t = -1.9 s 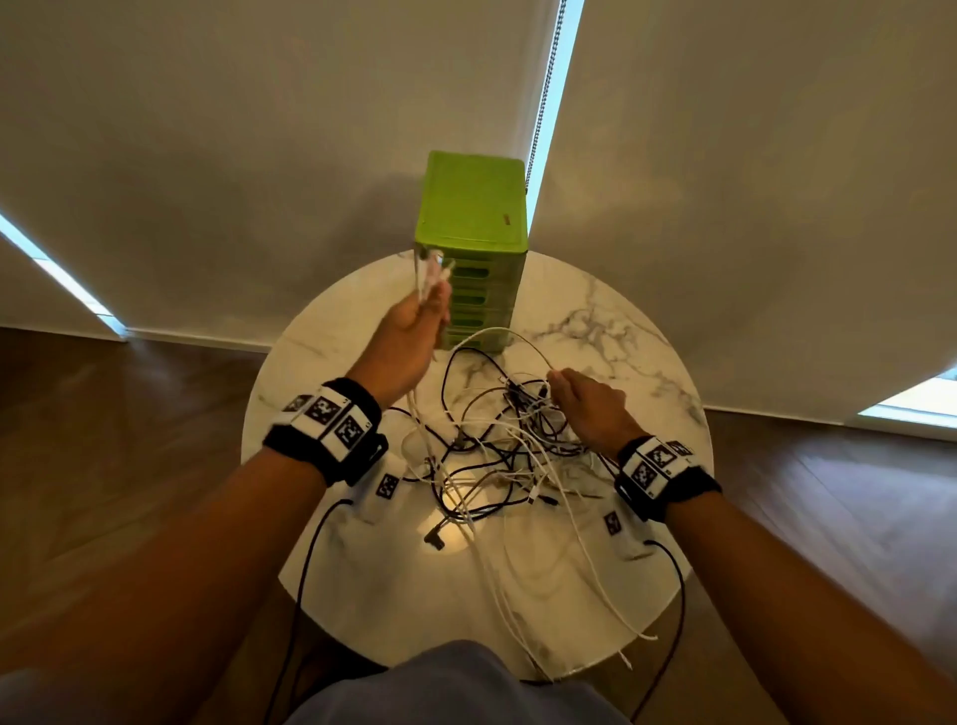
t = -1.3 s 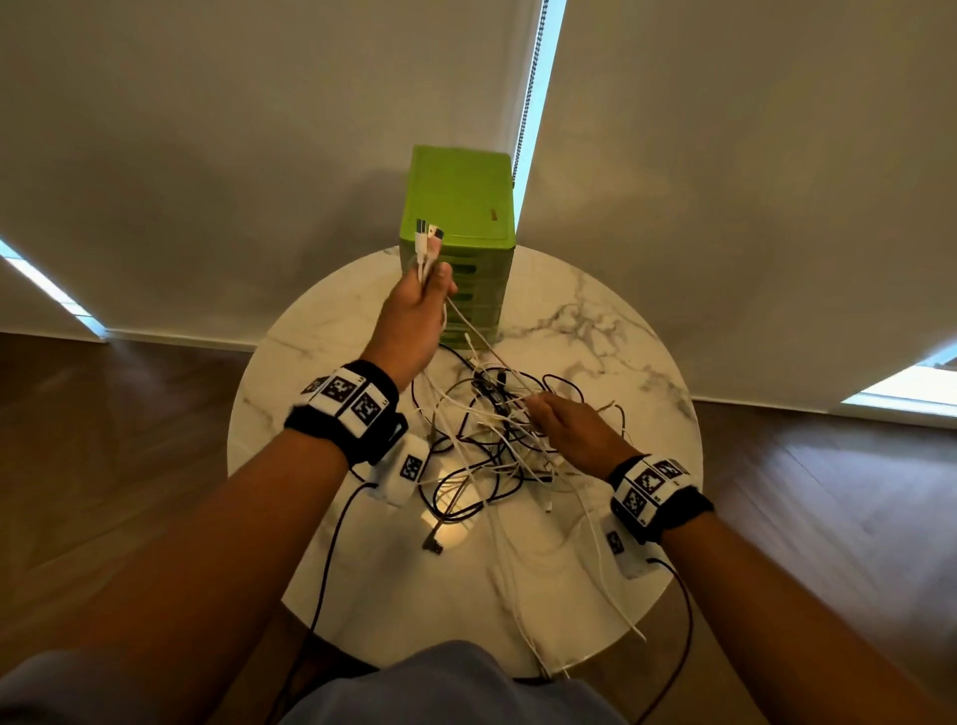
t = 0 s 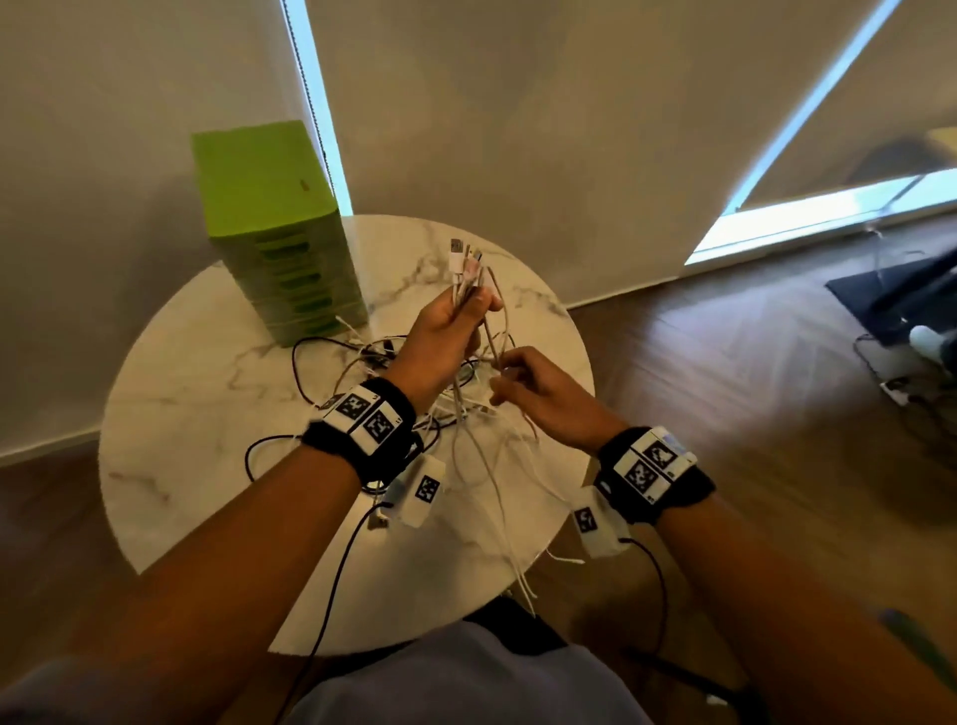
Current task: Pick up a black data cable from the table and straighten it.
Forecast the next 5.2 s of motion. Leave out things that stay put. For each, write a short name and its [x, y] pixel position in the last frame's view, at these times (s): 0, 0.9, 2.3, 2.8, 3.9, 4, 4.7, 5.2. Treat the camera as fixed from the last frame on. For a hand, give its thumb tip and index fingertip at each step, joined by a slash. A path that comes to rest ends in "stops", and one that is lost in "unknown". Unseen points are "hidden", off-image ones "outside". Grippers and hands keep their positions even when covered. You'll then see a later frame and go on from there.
bundle of white data cables: [464, 336] [483, 355] [431, 277] [443, 355] [402, 368] [398, 368] [342, 375] [354, 376]
white USB cable: hidden hidden hidden hidden [474, 266] [474, 233] [372, 357] [363, 347]
left hand: [482, 290]/[495, 306] [496, 294]/[516, 326] [402, 210]/[417, 234] [460, 271]/[449, 292] [400, 305]/[385, 325] [395, 306]/[380, 324] [323, 302]/[329, 320] [334, 294]/[361, 313]
right hand: [492, 381]/[494, 372] [502, 390]/[501, 373] [560, 423]/[569, 412] [478, 499]/[469, 513] [478, 220]/[469, 228] [493, 158]/[480, 172] [384, 367]/[390, 393] [366, 343]/[376, 369]

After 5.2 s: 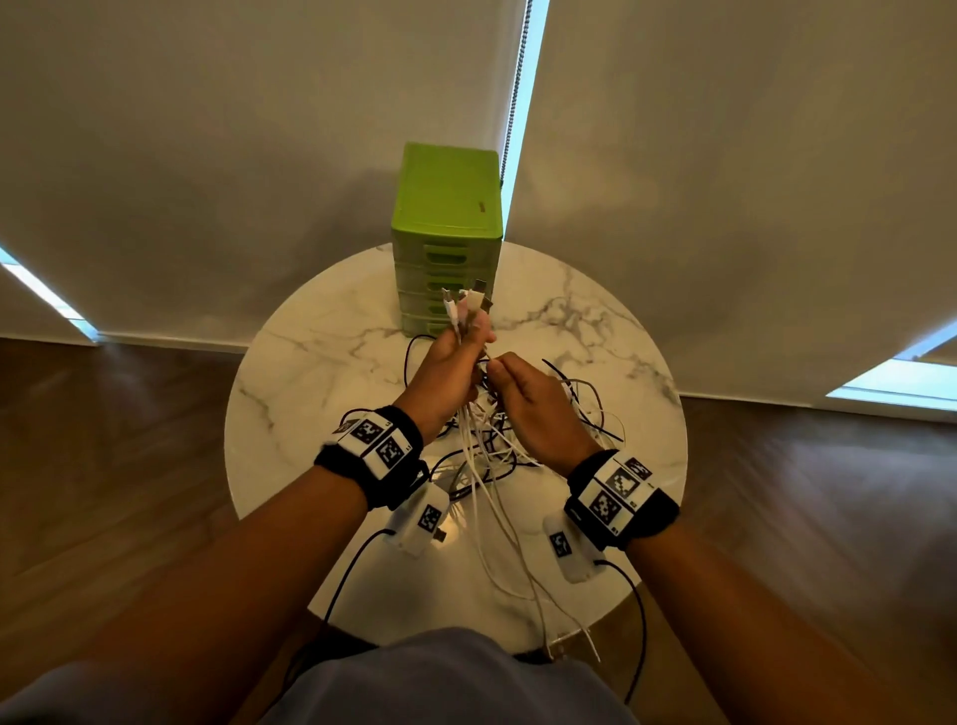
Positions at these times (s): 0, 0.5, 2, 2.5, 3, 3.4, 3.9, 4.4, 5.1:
bundle of white data cables: [468, 389] [427, 358] [423, 369] [381, 372] [434, 384] [437, 370] [421, 341] [453, 357] [513, 368]
white USB cable: [486, 366] [471, 392] [468, 383] [492, 324] [481, 327] [496, 360] [488, 311] [512, 329] [557, 384]
left hand: [481, 312]/[494, 335] [391, 262]/[418, 301] [420, 278]/[446, 332] [386, 282]/[411, 320] [453, 323]/[482, 320] [452, 297]/[468, 312] [424, 264]/[437, 279] [462, 277]/[470, 296] [532, 279]/[544, 299]
right hand: [491, 364]/[491, 390] [499, 416]/[498, 446] [483, 398]/[488, 428] [514, 339]/[523, 369] [501, 313]/[478, 332] [502, 377]/[513, 411] [531, 408]/[532, 407] [586, 360]/[585, 359] [560, 421]/[570, 445]

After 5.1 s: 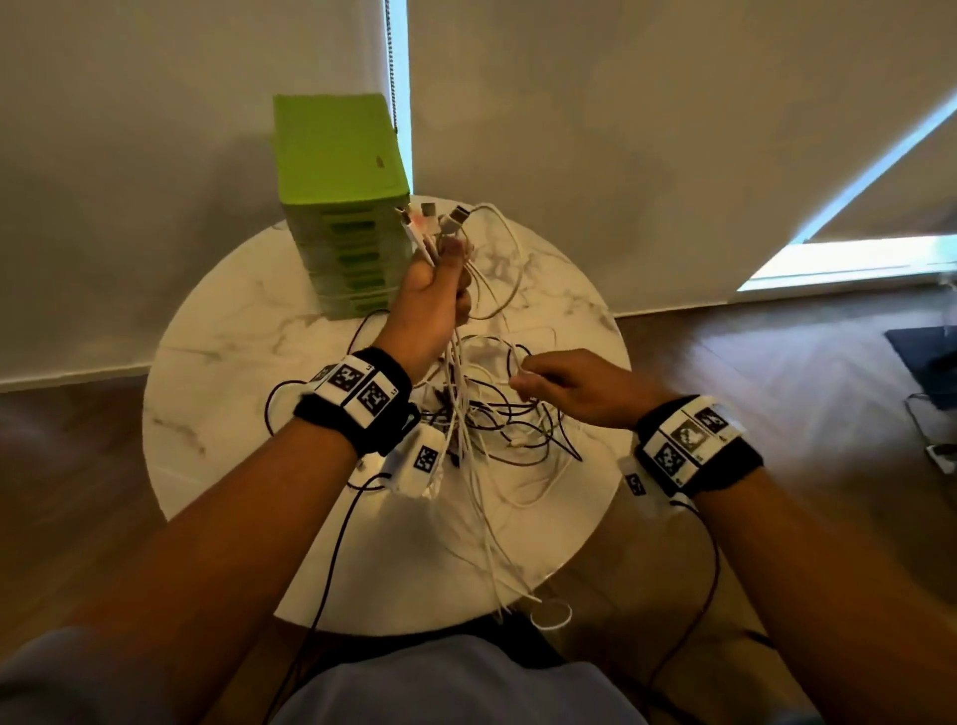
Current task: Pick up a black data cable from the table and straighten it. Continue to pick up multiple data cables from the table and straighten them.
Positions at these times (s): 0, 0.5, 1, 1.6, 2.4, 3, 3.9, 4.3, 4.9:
bundle of white data cables: [453, 336] [504, 389] [527, 423] [503, 391] [531, 388] [462, 379] [60, 444] [180, 451] [284, 431]
white USB cable: [501, 344] [619, 432] [613, 456] [605, 486] hidden hidden hidden hidden hidden
left hand: [452, 236]/[470, 256] [518, 298]/[537, 321] [565, 349]/[566, 360] [515, 305]/[522, 336] [546, 350]/[543, 361] [487, 313]/[504, 356] [74, 451]/[26, 475] [181, 522]/[193, 476] [282, 354]/[296, 418]
right hand: [512, 381]/[526, 402] [617, 536]/[620, 552] [547, 481]/[566, 410] [639, 541]/[637, 542] [532, 421]/[535, 392] [438, 397]/[438, 403] outside [109, 452]/[114, 424] [256, 487]/[270, 478]

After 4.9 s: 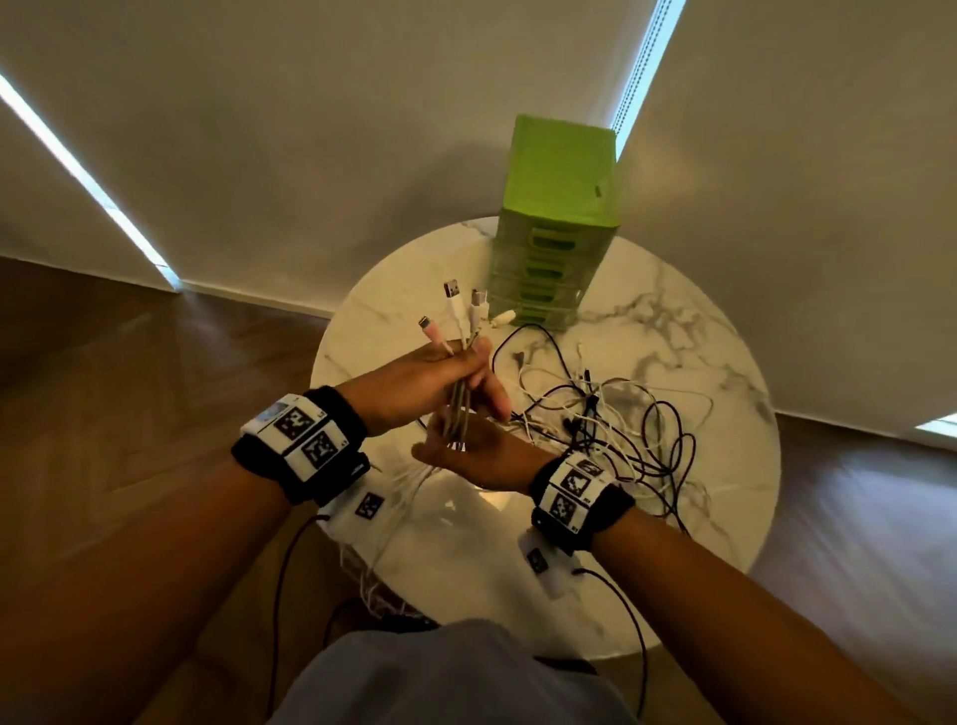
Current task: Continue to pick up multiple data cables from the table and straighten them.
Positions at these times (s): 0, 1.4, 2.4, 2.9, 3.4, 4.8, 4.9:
bundle of white data cables: [459, 407] [477, 386] [496, 358] [490, 360] [395, 297] [528, 337] [529, 337]
grey data cable: hidden hidden [561, 348] [512, 368] [494, 360] [556, 338] [553, 346]
left hand: [491, 340]/[483, 400] [496, 343]/[487, 368] [526, 334]/[516, 339] [502, 314]/[522, 337] [375, 214]/[405, 254] [563, 304]/[562, 347] [567, 313]/[559, 341]
right hand: [414, 446]/[423, 443] [515, 425]/[506, 421] [568, 308]/[577, 306] [501, 378]/[526, 370] [572, 416]/[568, 444] [558, 351]/[556, 372] [552, 360]/[553, 379]

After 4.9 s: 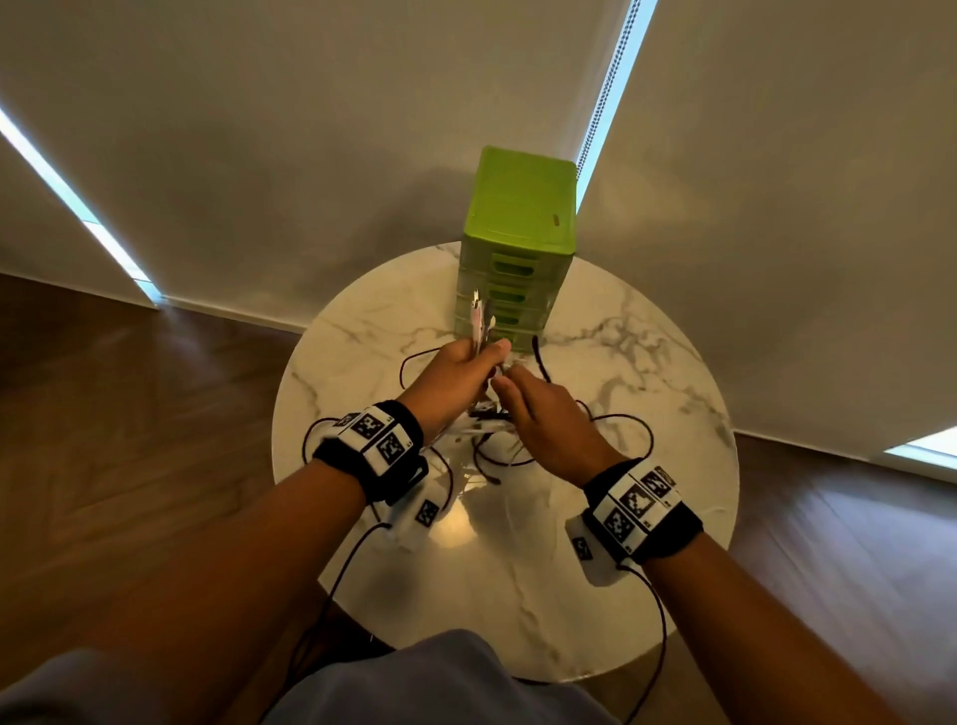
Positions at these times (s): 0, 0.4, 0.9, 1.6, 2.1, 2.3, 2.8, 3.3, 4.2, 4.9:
bundle of white data cables: [477, 359] [437, 329] [374, 287] [153, 356] [41, 436] [67, 455] [65, 439] [144, 399] [323, 433] [422, 412]
grey data cable: [499, 368] [505, 374] [404, 339] [236, 253] [132, 480] [109, 483] [155, 452] hidden hidden hidden
left hand: [512, 336]/[507, 363] [462, 303]/[461, 323] [397, 241]/[396, 257] [137, 285]/[174, 311] [8, 354]/[46, 385] [66, 376]/[91, 416] [18, 355]/[72, 379] [128, 356]/[171, 357] [269, 432]/[330, 407] [446, 357]/[444, 396]
right hand: [498, 382]/[499, 400] [531, 409]/[535, 420] [522, 383]/[526, 382] [319, 304]/[301, 301] [299, 513]/[294, 498] [216, 424]/[202, 382] [189, 445]/[219, 464] [137, 395]/[110, 402] [312, 440]/[309, 424] [381, 471]/[404, 432]

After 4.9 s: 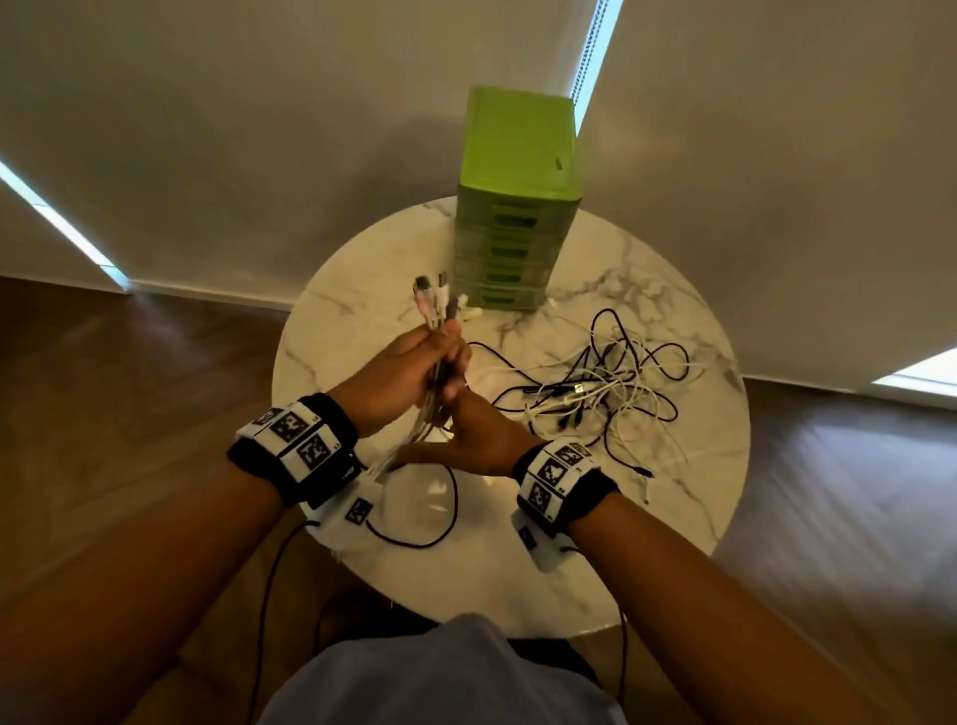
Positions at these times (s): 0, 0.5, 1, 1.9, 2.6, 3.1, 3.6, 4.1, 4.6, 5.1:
bundle of white data cables: [437, 381] [533, 358] [549, 365] [528, 336] [487, 330] [483, 319] [423, 267] [514, 310] [454, 280] [476, 292]
white USB cable: hidden hidden [592, 400] [612, 318] [568, 308] [521, 355] [518, 302] [533, 332] [533, 337] [546, 293]
left hand: [460, 321]/[461, 363] [547, 329]/[556, 355] [558, 342]/[569, 369] [552, 308]/[558, 320] [530, 299]/[523, 302] [495, 279]/[513, 319] [427, 204]/[445, 246] [532, 280]/[551, 315] [463, 230]/[468, 273] [496, 271]/[504, 302]
right hand: [398, 446]/[416, 404] [609, 376]/[607, 390] [590, 399]/[583, 387] [604, 298]/[606, 294] [573, 315]/[561, 344] [528, 363]/[526, 400] [593, 338]/[591, 368] [531, 339]/[528, 374] [576, 360]/[581, 391] [584, 294]/[589, 336]

